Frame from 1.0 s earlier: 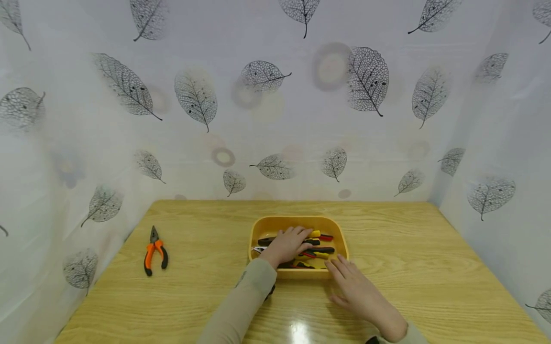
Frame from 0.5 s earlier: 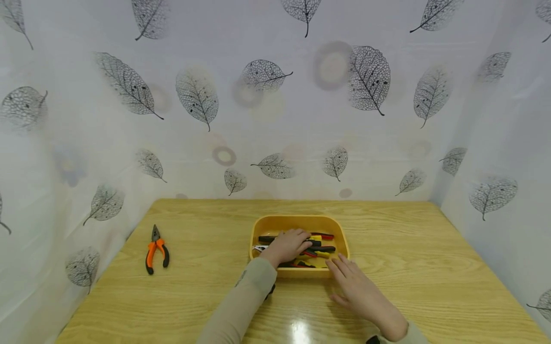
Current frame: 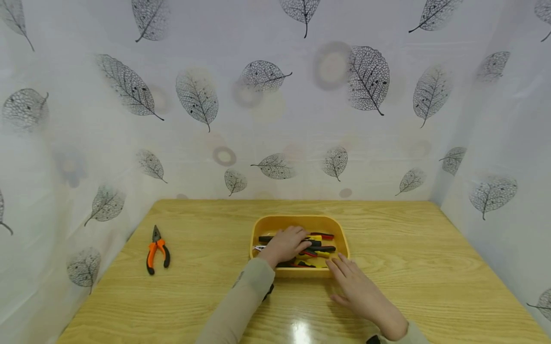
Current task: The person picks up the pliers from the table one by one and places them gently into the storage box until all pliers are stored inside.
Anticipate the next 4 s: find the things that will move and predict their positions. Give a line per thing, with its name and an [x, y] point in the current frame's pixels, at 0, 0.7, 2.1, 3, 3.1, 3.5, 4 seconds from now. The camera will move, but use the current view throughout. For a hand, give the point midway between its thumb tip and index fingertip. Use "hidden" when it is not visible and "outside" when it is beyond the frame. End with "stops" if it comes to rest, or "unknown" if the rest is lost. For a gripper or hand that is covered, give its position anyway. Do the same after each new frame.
orange and black needle-nose pliers: [158, 247] [158, 247] [154, 243] [158, 244] [159, 245] [165, 246] [169, 251]
left hand: [311, 239] [294, 234] [182, 234] [167, 250] [168, 251] [176, 256] [186, 256]

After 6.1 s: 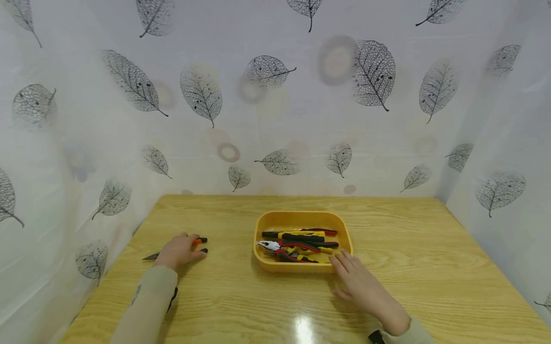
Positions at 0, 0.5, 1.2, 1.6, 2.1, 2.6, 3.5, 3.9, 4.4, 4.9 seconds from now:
orange and black needle-nose pliers: [175, 251] [176, 250] [190, 236] [206, 232] [237, 231] [272, 233] [293, 245] [294, 246] stops
left hand: [202, 248] [200, 249] [216, 238] [232, 234] [262, 234] [296, 237] [316, 247] [316, 249] stops

